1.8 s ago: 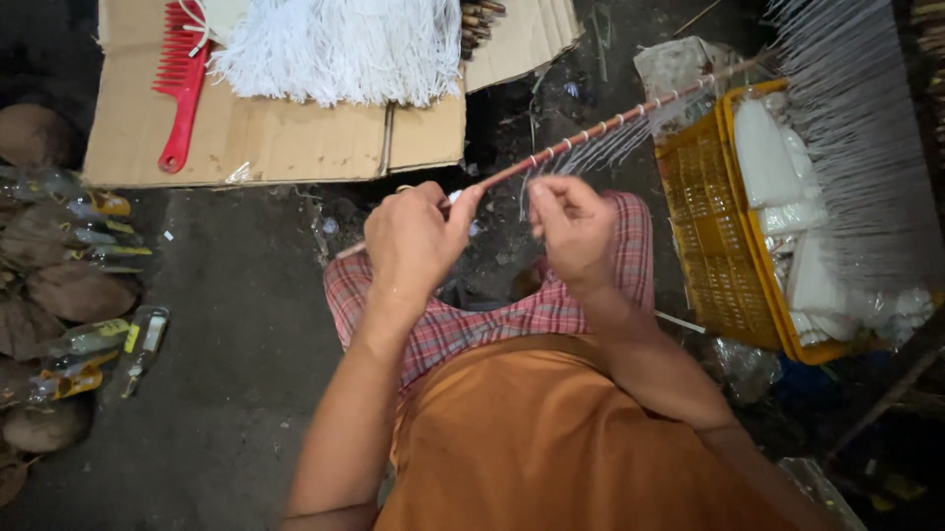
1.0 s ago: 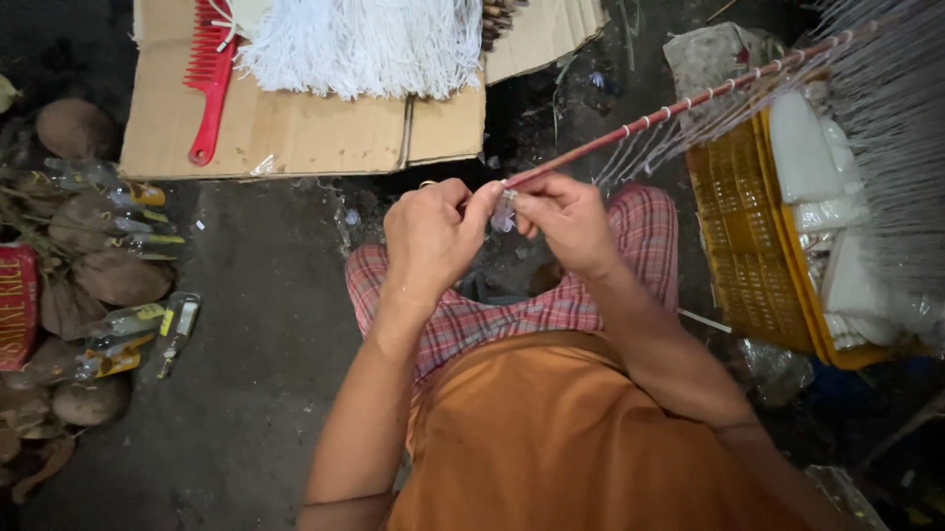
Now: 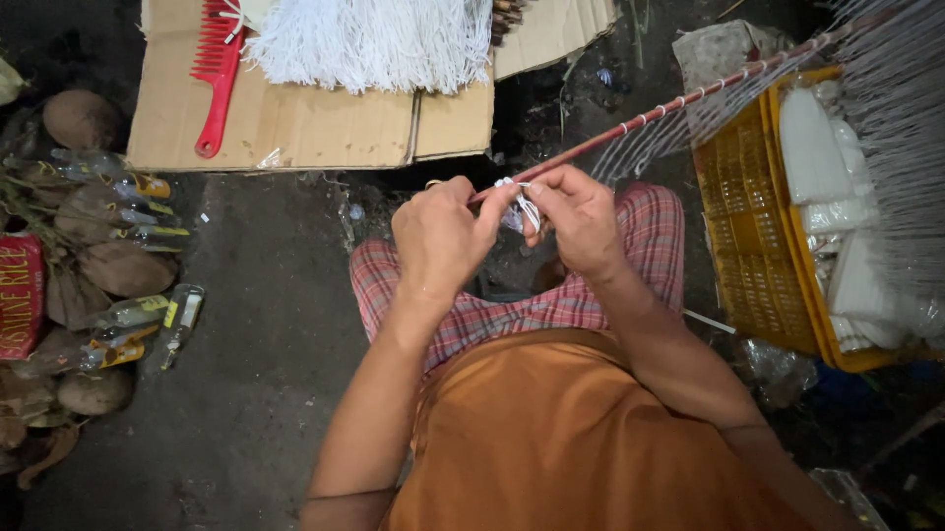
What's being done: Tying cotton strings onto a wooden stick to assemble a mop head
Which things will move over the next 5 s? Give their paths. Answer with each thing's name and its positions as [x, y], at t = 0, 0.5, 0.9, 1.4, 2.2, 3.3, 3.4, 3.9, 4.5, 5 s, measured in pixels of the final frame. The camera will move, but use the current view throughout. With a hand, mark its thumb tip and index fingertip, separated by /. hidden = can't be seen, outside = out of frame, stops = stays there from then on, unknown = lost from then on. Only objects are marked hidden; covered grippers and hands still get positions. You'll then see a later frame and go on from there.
reddish stick with spaced string loops: [650, 117] [645, 114] [640, 112] [641, 113] [645, 118] [663, 123] [664, 121] [661, 76] [676, 78] [689, 91]
small bunch of white string loops: [517, 207] [506, 192] [506, 202] [508, 204] [508, 208] [521, 234] [522, 238] [499, 224] [485, 171] [514, 214]
left hand: [508, 190]/[470, 212] [504, 189]/[471, 213] [499, 188]/[470, 213] [500, 191]/[472, 215] [503, 191]/[463, 215] [507, 195]/[470, 220] [506, 194]/[471, 218] [491, 170]/[455, 193] [504, 168]/[482, 152] [488, 183]/[506, 167]
right hand: [533, 186]/[528, 184] [518, 195]/[518, 189] [517, 195]/[518, 194] [526, 187]/[531, 187] [554, 174]/[553, 177] [611, 179]/[605, 184] [622, 174]/[616, 177] [591, 204]/[585, 215] [524, 228]/[521, 225] [552, 157]/[544, 151]

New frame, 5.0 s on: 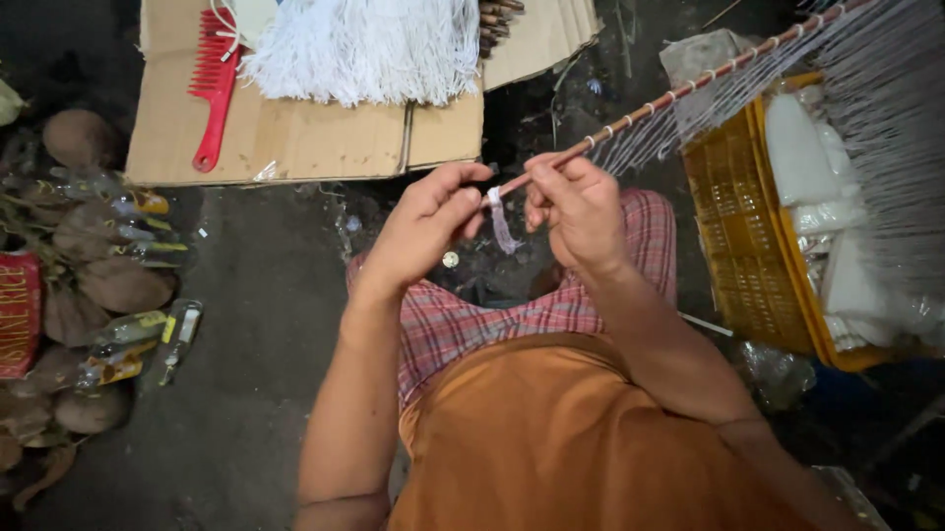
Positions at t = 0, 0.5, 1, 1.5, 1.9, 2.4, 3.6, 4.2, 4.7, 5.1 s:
small bunch of white string loops: [501, 221] [506, 205] [503, 211] [505, 207] [507, 210] [518, 204] [509, 210] [510, 214] [509, 217] [515, 221]
left hand: [475, 192]/[492, 176] [485, 196]/[504, 176] [486, 201]/[507, 182] [481, 199]/[502, 180] [480, 197]/[498, 181] [472, 199]/[491, 183] [483, 198]/[502, 183] stops
right hand: [537, 165]/[530, 160] [522, 199]/[520, 190] [514, 208]/[510, 197] [520, 200]/[514, 196] [548, 182]/[543, 185] [576, 172]/[568, 170] [521, 206]/[516, 198] [515, 207]/[514, 209] [517, 208]/[520, 208] [536, 188]/[527, 193]

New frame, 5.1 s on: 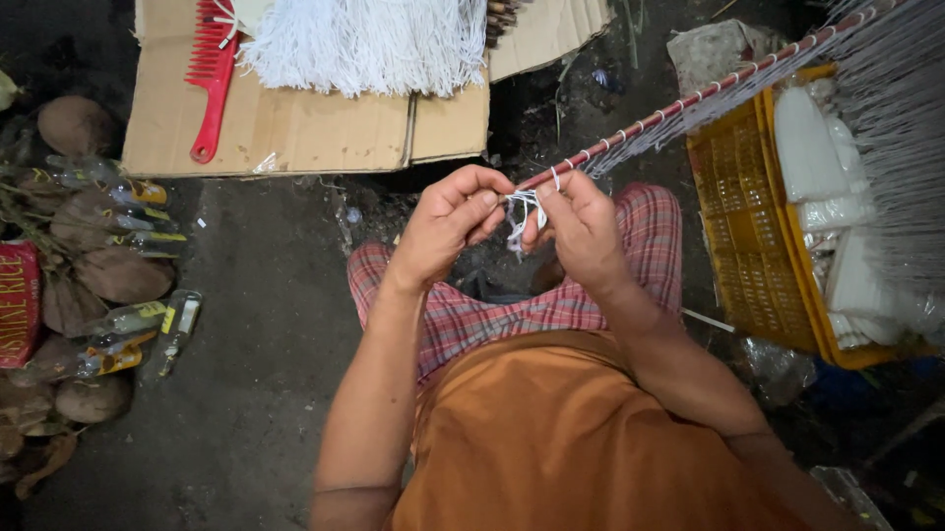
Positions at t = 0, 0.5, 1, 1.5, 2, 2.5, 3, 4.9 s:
reddish stick with spaced string loops: [691, 99] [679, 98] [679, 104] [648, 95] [657, 96] [631, 81] [651, 75] hidden
small bunch of white string loops: [520, 218] [519, 204] [509, 211] [521, 230] [513, 223] [503, 211] [523, 191] [482, 277]
left hand: [494, 196]/[510, 186] [493, 198]/[505, 182] [492, 201]/[513, 183] [497, 214]/[524, 195] [491, 203]/[500, 193] [481, 189]/[493, 177] [508, 179]/[518, 170] [467, 260]/[465, 268]
right hand: [542, 184]/[532, 190] [545, 188]/[542, 186] [521, 211]/[517, 206] [543, 194]/[531, 197] [546, 194]/[544, 193] [526, 220]/[520, 227] [544, 205]/[540, 206] unknown

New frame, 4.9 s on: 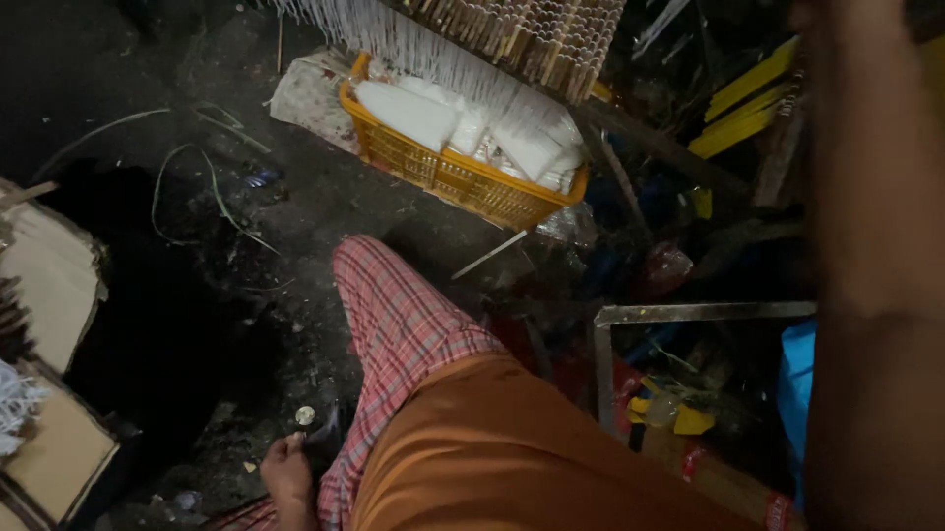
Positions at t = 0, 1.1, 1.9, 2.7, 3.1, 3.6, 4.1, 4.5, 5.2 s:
stick with thick white string bundle: [15, 406] [15, 406] [15, 406] outside outside outside stops
thin dark brown stick: hidden hidden hidden hidden hidden hidden [30, 327] [283, 293] [293, 430]
small bunch of white string loops: [325, 425] [322, 419] [257, 463] [263, 497] hidden hidden hidden hidden outside
left hand: [297, 431]/[304, 436] [295, 440]/[300, 444] [235, 493]/[248, 499] [244, 502]/[254, 500] [243, 487]/[251, 481] [236, 497]/[247, 495] [239, 501]/[247, 497] [235, 477]/[245, 462] outside

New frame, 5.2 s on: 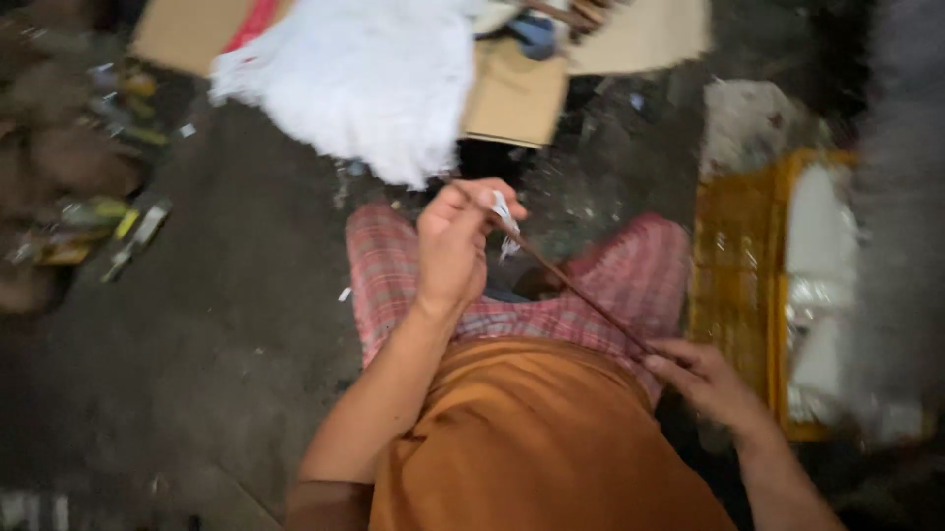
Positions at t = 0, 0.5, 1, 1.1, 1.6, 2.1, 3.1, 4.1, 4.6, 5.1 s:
stick with thick white string bundle: [366, 77] [366, 77] [366, 77] [366, 77] [366, 77] [366, 77] [493, 230] [508, 251] [507, 278] [516, 332]
thin dark brown stick: [564, 280] [517, 268] [528, 271] [529, 277] [599, 199] outside [587, 62] [591, 90] [587, 122] [473, 258]
small bunch of white string loops: [505, 221] [382, 201] [406, 234] [401, 199] [577, 210] outside [646, 202] [662, 254] [657, 277] [610, 321]
left hand: [487, 192]/[497, 195] [360, 188]/[369, 187] [391, 201]/[400, 197] [402, 209]/[400, 194] [521, 276]/[545, 256] [497, 284]/[508, 272] [399, 207]/[369, 187] [313, 185]/[210, 166] [200, 192]/[212, 186] [266, 177]/[282, 181]
right hand: [652, 365]/[642, 350] [635, 340]/[626, 328] [638, 349]/[631, 335] [636, 355]/[631, 340] [606, 197]/[602, 219] outside [642, 233]/[626, 214] [655, 280]/[641, 263] [658, 300]/[644, 296] [616, 340]/[638, 358]

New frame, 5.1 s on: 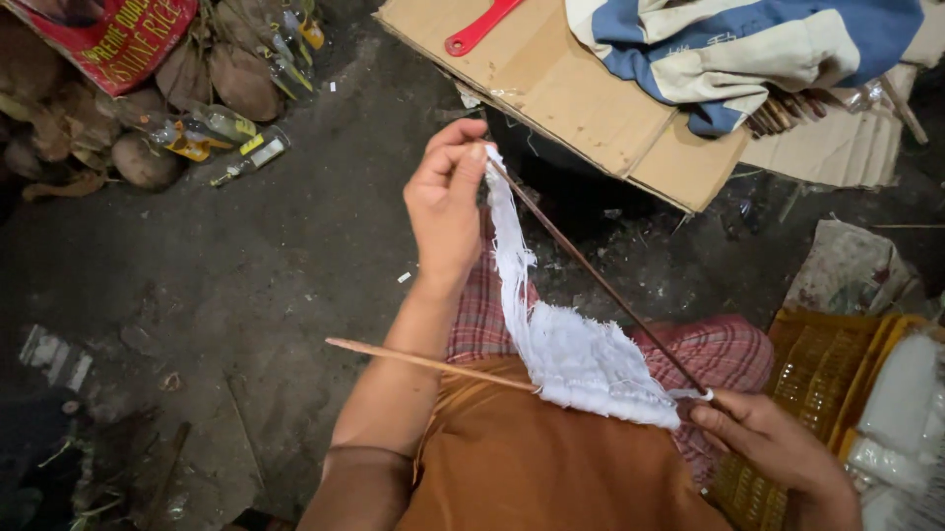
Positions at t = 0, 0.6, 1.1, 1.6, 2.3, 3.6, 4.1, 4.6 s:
stick with thick white string bundle: [591, 369] [593, 368] [559, 337] [613, 139] [618, 81] stops
thin dark brown stick: [602, 283] [613, 283] [525, 199] [847, 213] hidden [860, 301] [846, 296] [744, 180]
small bunch of white string loops: [691, 394] [692, 391] [659, 319] [879, 79] [888, 55] [779, 324] [795, 291] [806, 210]
left hand: [480, 148]/[489, 155] [491, 179]/[506, 163] [650, 323]/[653, 314] [548, 289]/[544, 262] [562, 299]/[567, 290] [626, 274]/[616, 278] [617, 275]/[607, 280] [658, 277]/[662, 272]
right hand: [693, 414]/[708, 440] [695, 413]/[707, 437] [646, 338]/[665, 358] [815, 121]/[808, 139] outside outside outside [825, 292]/[836, 280]

